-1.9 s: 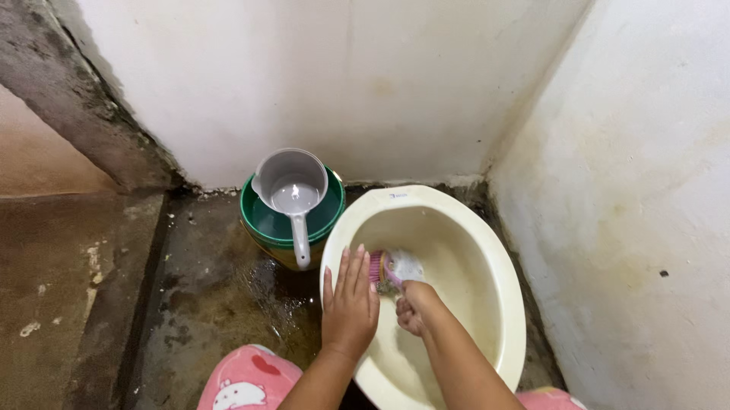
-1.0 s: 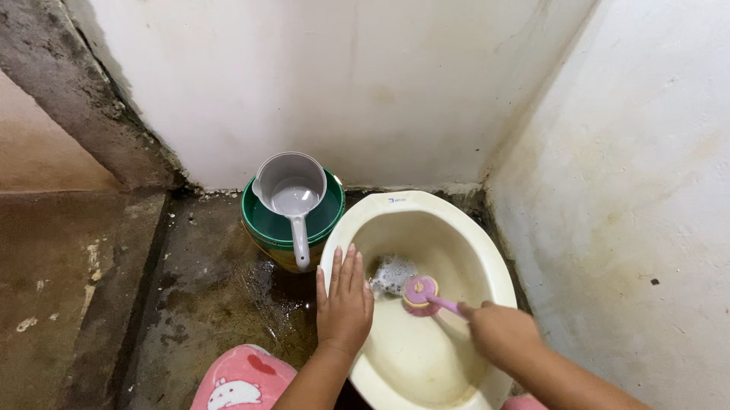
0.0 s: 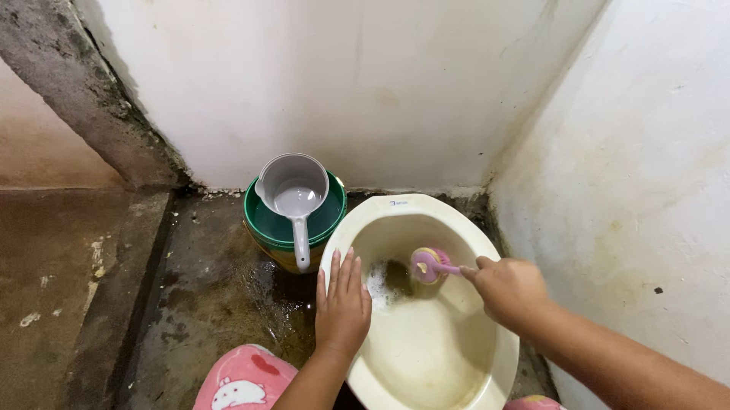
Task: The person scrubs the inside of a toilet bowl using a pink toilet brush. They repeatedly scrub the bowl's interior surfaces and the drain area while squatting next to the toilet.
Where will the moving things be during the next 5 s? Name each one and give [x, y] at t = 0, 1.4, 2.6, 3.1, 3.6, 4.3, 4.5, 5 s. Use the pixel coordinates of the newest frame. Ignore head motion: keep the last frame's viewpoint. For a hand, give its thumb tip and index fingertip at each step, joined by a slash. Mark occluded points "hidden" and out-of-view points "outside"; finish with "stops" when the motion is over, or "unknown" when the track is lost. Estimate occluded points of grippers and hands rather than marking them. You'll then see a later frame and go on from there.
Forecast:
pink toilet brush: [439, 268] [403, 273] [409, 274] [423, 276] [408, 274] [419, 291] [407, 299] [387, 307]
right hand: [486, 282]/[463, 272] [428, 280]/[423, 276] [425, 276]/[424, 271] [454, 288]/[439, 277] [440, 288]/[423, 282] [453, 316]/[437, 299] [421, 326]/[421, 316] [409, 334]/[404, 335]

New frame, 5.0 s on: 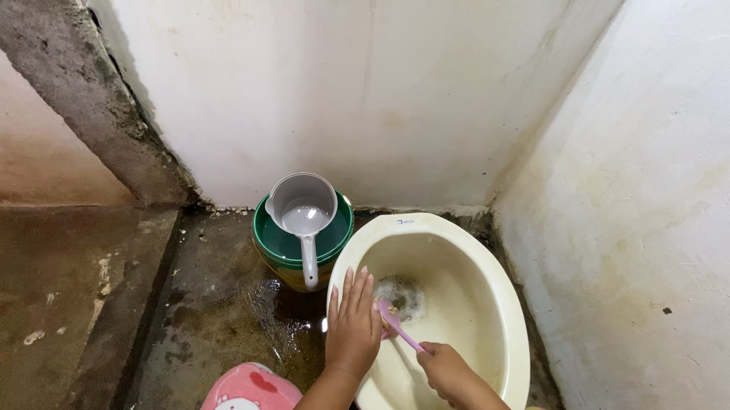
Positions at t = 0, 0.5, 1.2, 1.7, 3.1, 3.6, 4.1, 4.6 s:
pink toilet brush: [396, 325] [393, 294] [400, 280] [402, 285] [392, 295] [418, 306] [395, 311] [425, 317]
right hand: [419, 352]/[413, 353] [406, 310]/[410, 318] [416, 288]/[428, 291] [407, 286]/[418, 286] [398, 304]/[400, 317] [459, 308]/[443, 306] [414, 322]/[416, 329] [465, 330]/[453, 324]

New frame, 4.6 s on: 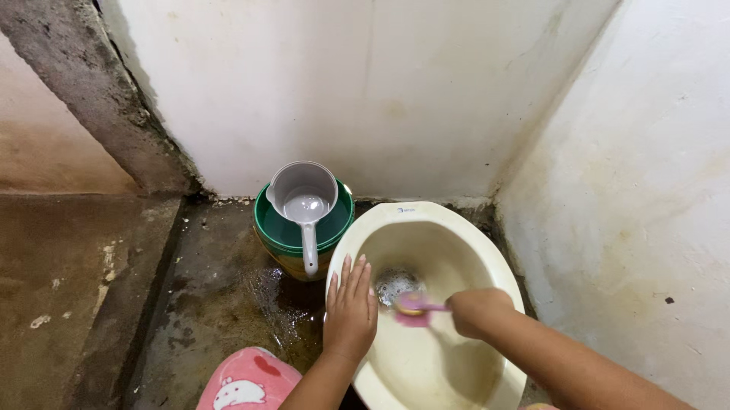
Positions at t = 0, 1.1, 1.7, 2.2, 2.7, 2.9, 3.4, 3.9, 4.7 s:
pink toilet brush: [421, 306] [400, 308] [395, 298] [402, 315] [425, 378] [405, 356] [396, 338] [419, 362] [427, 330]
right hand: [460, 319]/[449, 314] [430, 321]/[423, 321] [413, 322]/[410, 321] [424, 342]/[422, 333] outside/[463, 403] [444, 407]/[437, 381] [425, 389]/[422, 363] outside/[450, 387] [448, 366]/[452, 368]

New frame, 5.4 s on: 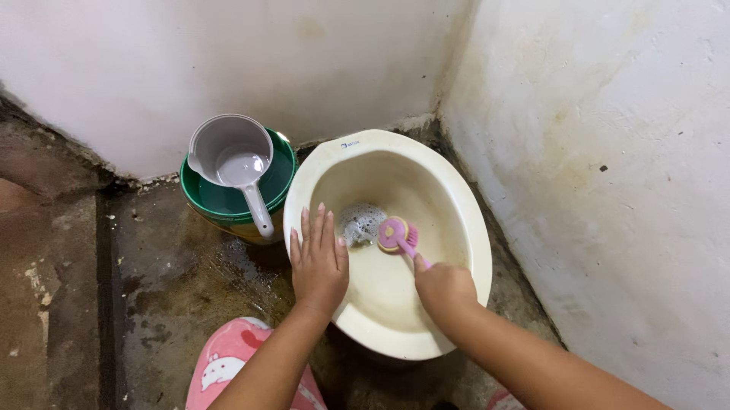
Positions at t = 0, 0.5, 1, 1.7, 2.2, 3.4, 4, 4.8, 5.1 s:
pink toilet brush: [404, 244] [427, 291] [408, 256] [413, 296] [418, 297] [419, 273] [417, 244] [410, 221] [435, 232]
right hand: [436, 283]/[422, 255] [485, 330]/[462, 301] [452, 285]/[433, 263] [478, 336]/[451, 312] [496, 334]/[459, 306] [461, 314]/[451, 291] [456, 274]/[437, 250] [460, 242]/[437, 222] [495, 262]/[464, 237]

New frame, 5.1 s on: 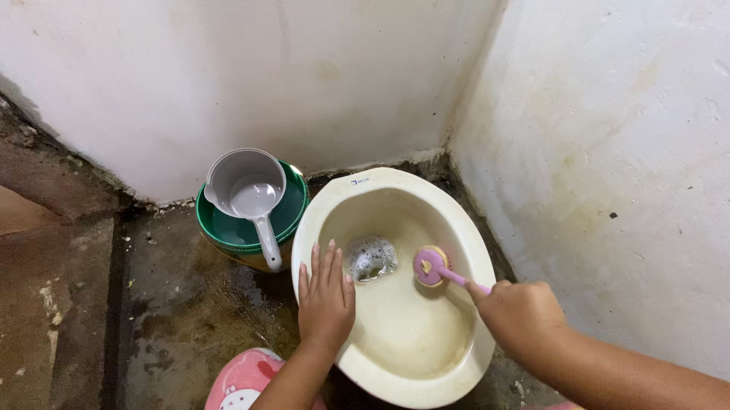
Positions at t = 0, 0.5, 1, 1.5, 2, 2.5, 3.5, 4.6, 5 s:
pink toilet brush: [443, 271] [400, 245] [412, 238] [402, 231] [387, 249] [405, 267] [383, 248] [381, 245] [398, 236]
right hand: [503, 307]/[471, 278] [442, 265]/[417, 246] [470, 259]/[442, 240] [454, 248]/[427, 231] [423, 261]/[405, 250] [445, 281]/[427, 270] [417, 259]/[408, 253] [406, 255]/[396, 253] [439, 243]/[429, 240]

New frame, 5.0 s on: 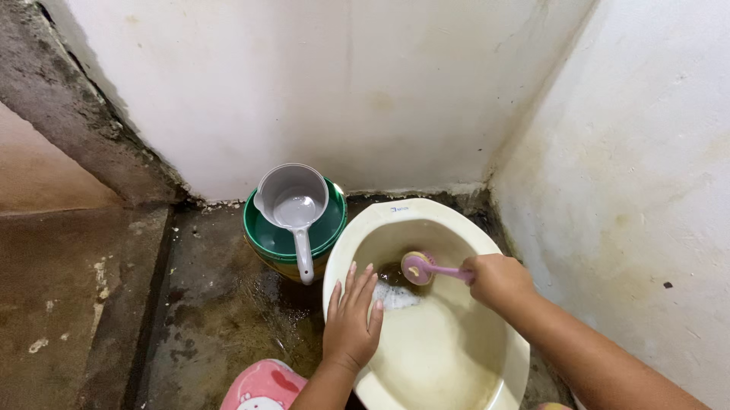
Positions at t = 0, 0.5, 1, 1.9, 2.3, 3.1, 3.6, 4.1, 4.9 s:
pink toilet brush: [431, 269] [412, 277] [414, 278] [412, 289] [418, 302] [396, 314] [391, 297] [389, 311] [391, 312]
left hand: [378, 303]/[374, 274] [379, 305]/[374, 276] [378, 305]/[373, 276] [375, 304]/[371, 276] [377, 305]/[372, 278] [371, 315]/[370, 290] [372, 301]/[363, 270] [355, 289]/[348, 260] [370, 288]/[370, 258]
right hand: [474, 284]/[464, 278] [443, 288]/[433, 282] [446, 286]/[440, 281] [432, 304]/[431, 304] [449, 328]/[450, 323] [414, 332]/[414, 333] [415, 316]/[419, 318] [418, 326]/[416, 335] [418, 336]/[415, 338]

